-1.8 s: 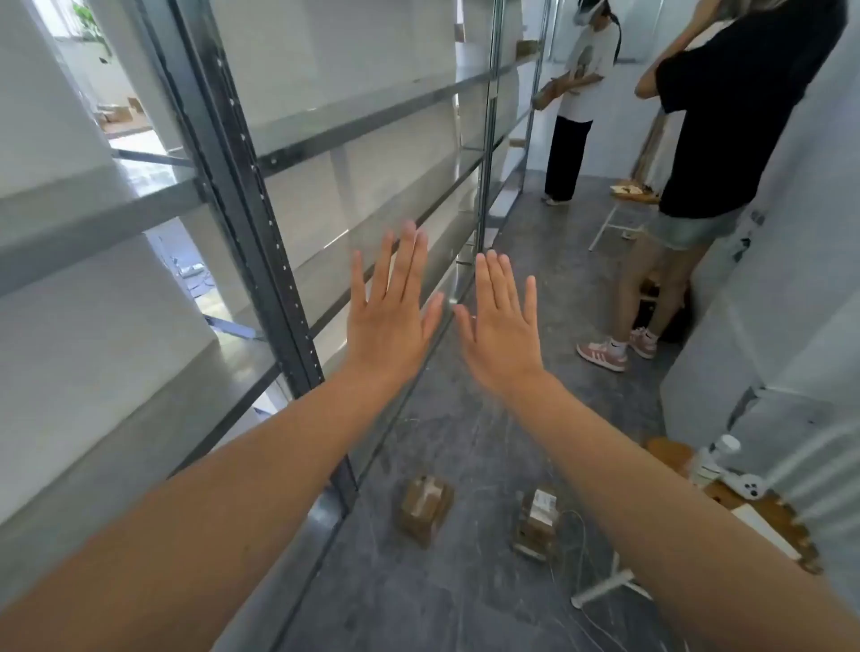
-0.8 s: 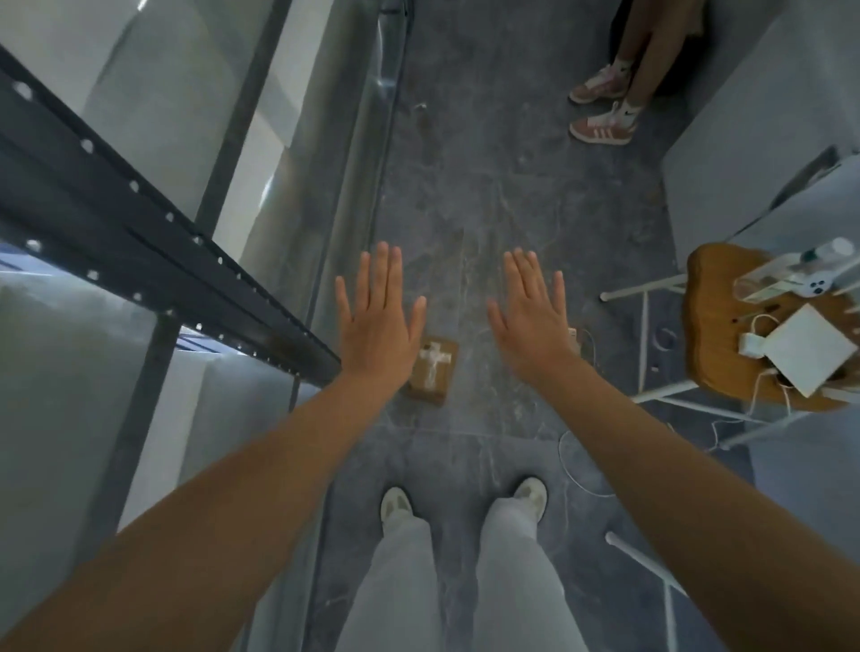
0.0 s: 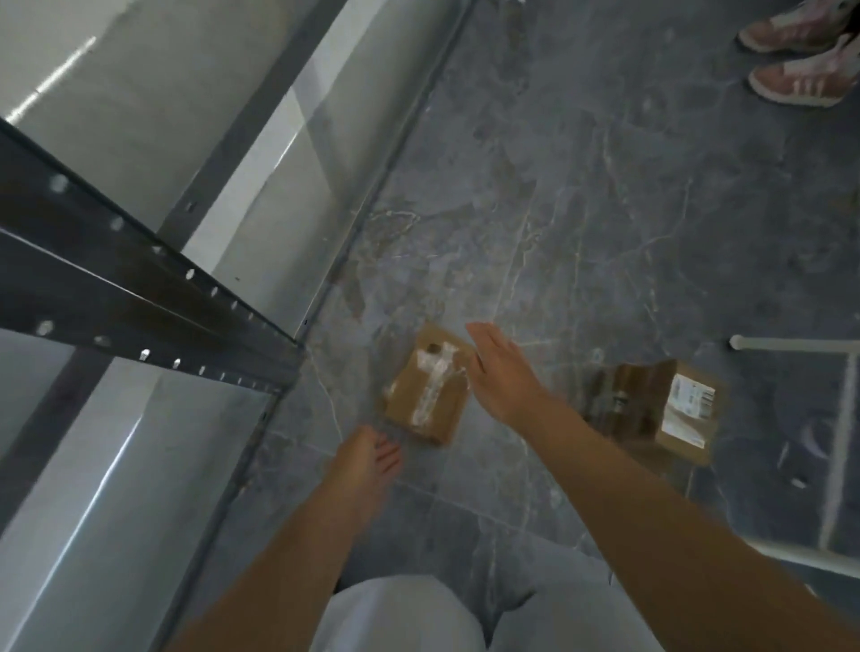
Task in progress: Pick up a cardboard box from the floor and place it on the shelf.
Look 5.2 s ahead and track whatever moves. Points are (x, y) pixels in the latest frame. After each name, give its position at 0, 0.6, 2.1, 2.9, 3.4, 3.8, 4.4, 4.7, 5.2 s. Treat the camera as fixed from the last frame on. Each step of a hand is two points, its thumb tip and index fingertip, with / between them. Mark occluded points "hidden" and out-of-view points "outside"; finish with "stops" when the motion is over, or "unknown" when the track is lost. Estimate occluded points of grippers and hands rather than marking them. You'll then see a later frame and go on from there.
left hand: (378, 443)/(381, 446) (400, 417)/(412, 409) unknown
right hand: (473, 350)/(470, 325) (470, 332)/(461, 356) unknown

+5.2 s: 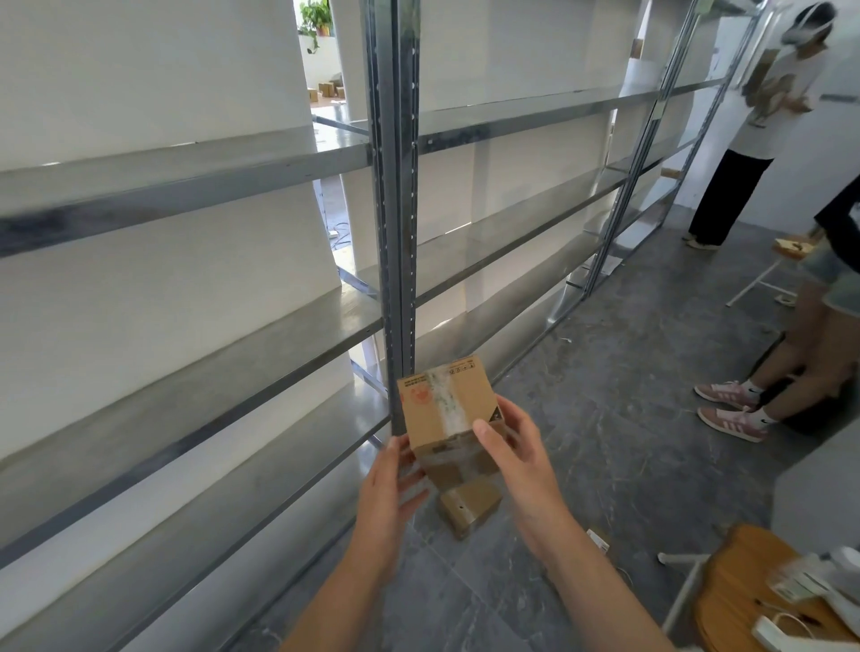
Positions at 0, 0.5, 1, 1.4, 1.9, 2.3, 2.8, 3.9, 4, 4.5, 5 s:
cardboard box with red print: (451, 419) (433, 417) (441, 422) (433, 426) (429, 407) (436, 422) (427, 402) (363, 442) (360, 468) (377, 541) outside
left hand: (400, 437)/(423, 435) (374, 432)/(406, 428) (378, 436)/(386, 425) (361, 428)/(380, 424) (362, 406)/(376, 406) (373, 431)/(370, 394) (360, 457)/(357, 402) (319, 542)/(293, 541) (312, 583)/(268, 587) outside outside
right hand: (475, 420)/(484, 395) (457, 432)/(480, 407) (504, 416)/(479, 420) (495, 412)/(475, 410) (485, 413)/(480, 388) (519, 398)/(489, 408) (501, 401)/(483, 388) (433, 346)/(402, 371) (412, 340)/(383, 377) (294, 384)/(294, 443) outside

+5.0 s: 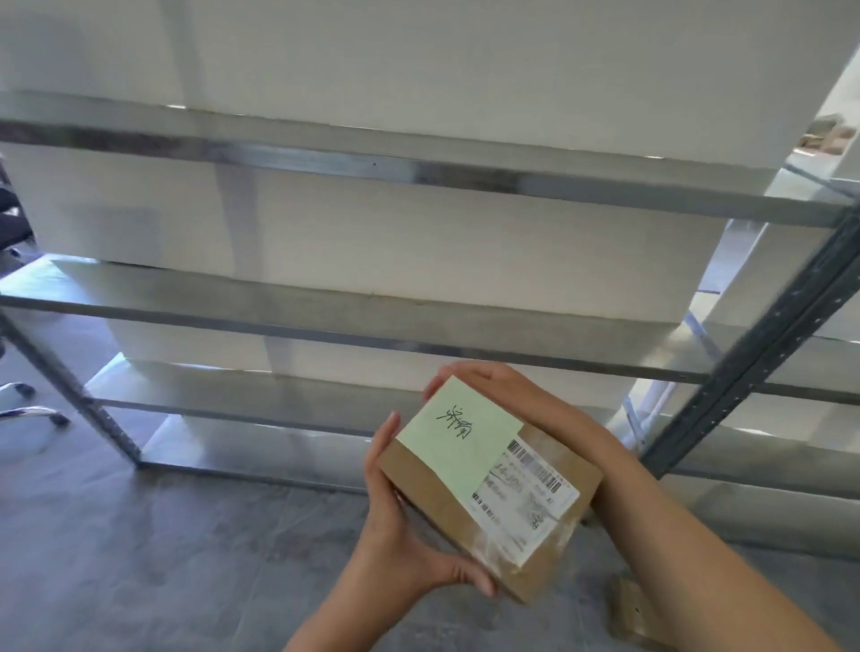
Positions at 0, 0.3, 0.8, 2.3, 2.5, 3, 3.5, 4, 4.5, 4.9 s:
cardboard box with red print: (489, 484) (277, 415) (57, 333) outside outside outside outside (24, 258) (41, 264) (43, 262)
left hand: (501, 598)/(404, 418) (294, 501)/(220, 399) (120, 388)/outside outside outside outside outside outside outside/(12, 257) outside/(16, 254)
right hand: (437, 369)/(433, 397) (285, 322)/(284, 357) (136, 270)/(99, 286) outside outside outside/(10, 225) (32, 235)/(46, 231) (59, 257)/(71, 256) (80, 265)/(85, 264) (84, 261)/(84, 259)

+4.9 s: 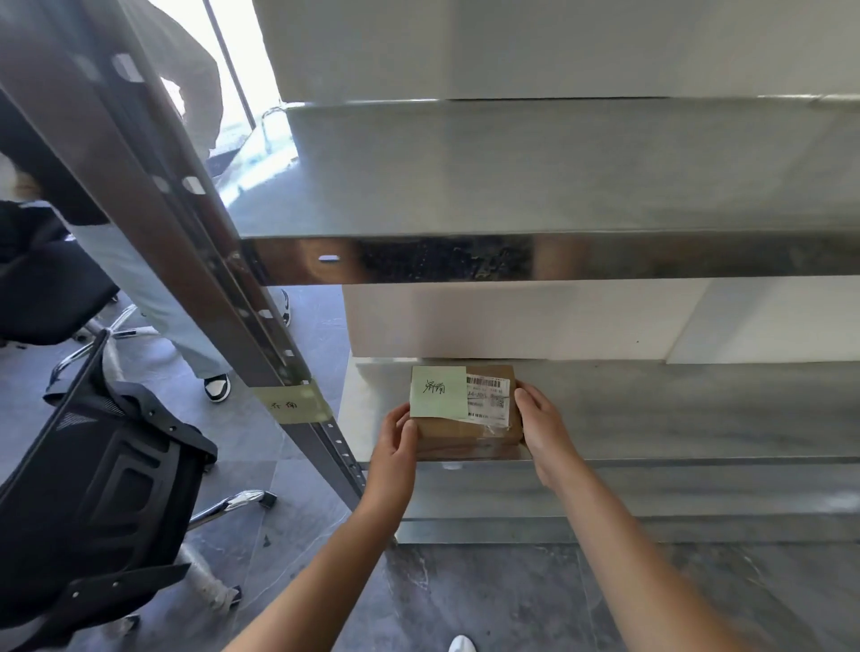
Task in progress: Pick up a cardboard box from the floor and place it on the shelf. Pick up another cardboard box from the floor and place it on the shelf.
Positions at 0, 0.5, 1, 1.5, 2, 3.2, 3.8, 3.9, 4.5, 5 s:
left hand: (412, 419)/(417, 402) (419, 415)/(421, 402) (419, 414)/(423, 401) (418, 474)/(420, 462) (635, 581)/(622, 518) outside outside outside outside outside
right hand: (516, 393)/(498, 384) (504, 386)/(495, 378) (509, 400)/(499, 390) (527, 458)/(538, 441) (682, 583)/(693, 544) outside outside outside outside outside

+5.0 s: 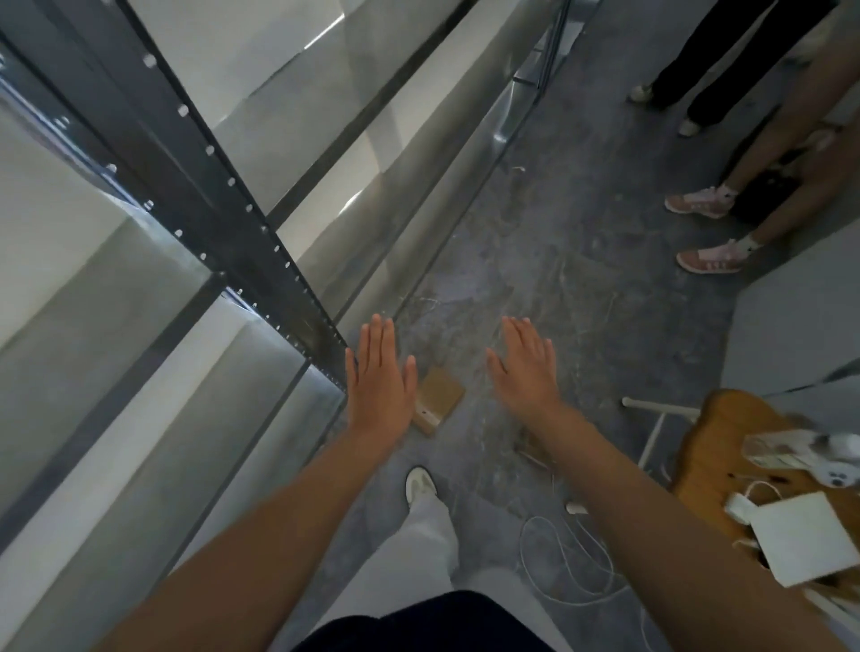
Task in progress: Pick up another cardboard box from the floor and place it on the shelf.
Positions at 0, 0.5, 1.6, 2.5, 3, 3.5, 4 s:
cardboard box with blue-lettered tape: (435, 401) (435, 401) (434, 400) (436, 373) (429, 265) (484, 202) (425, 241)
left hand: (405, 355)/(383, 321) (419, 335)/(395, 311) (408, 418)/(414, 417) (406, 387)/(408, 365) (375, 288)/(372, 250) (379, 236)/(381, 201) (263, 277)/(298, 246)
right hand: (493, 348)/(510, 317) (493, 312)/(500, 288) (441, 369)/(446, 368) (462, 341)/(466, 351) (487, 206)/(486, 227) (637, 99)/(589, 130) (591, 196)/(556, 251)

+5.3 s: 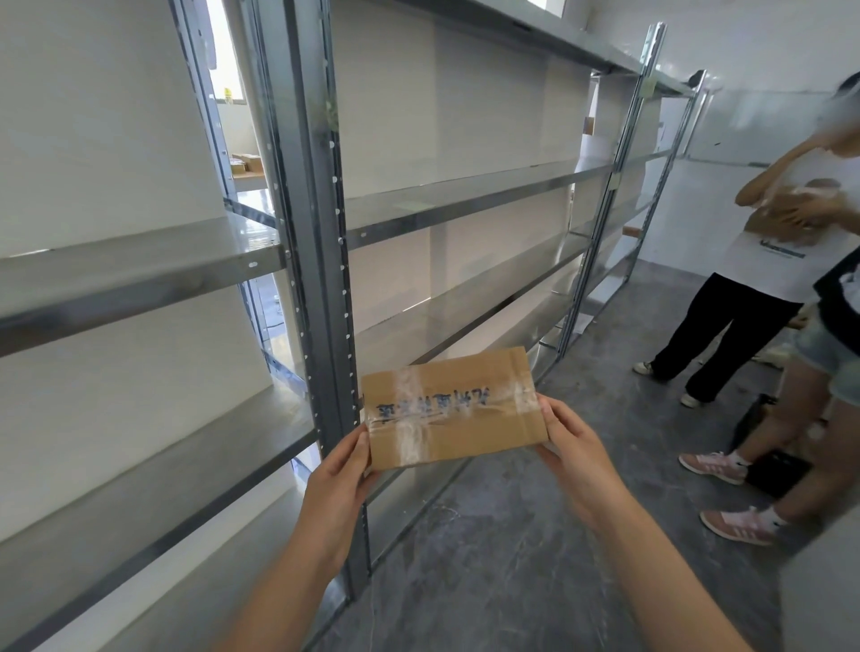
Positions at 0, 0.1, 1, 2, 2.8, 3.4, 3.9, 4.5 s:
cardboard box with blue-lettered tape: (453, 407) (454, 411) (444, 428) (465, 421) (449, 437) (463, 454) (437, 429) (384, 448)
left hand: (366, 441)/(379, 422) (369, 435)/(376, 413) (366, 469)/(392, 464) (384, 430)/(397, 434) (387, 463)/(410, 465) (402, 459)/(409, 443) (382, 465)/(371, 421) (302, 500)/(314, 462)
right hand: (540, 405)/(518, 397) (541, 411)/(519, 404) (509, 413)/(536, 383) (513, 438)/(503, 426) (517, 446)/(510, 432) (517, 447)/(502, 439) (497, 441)/(477, 431) (458, 472)/(436, 450)

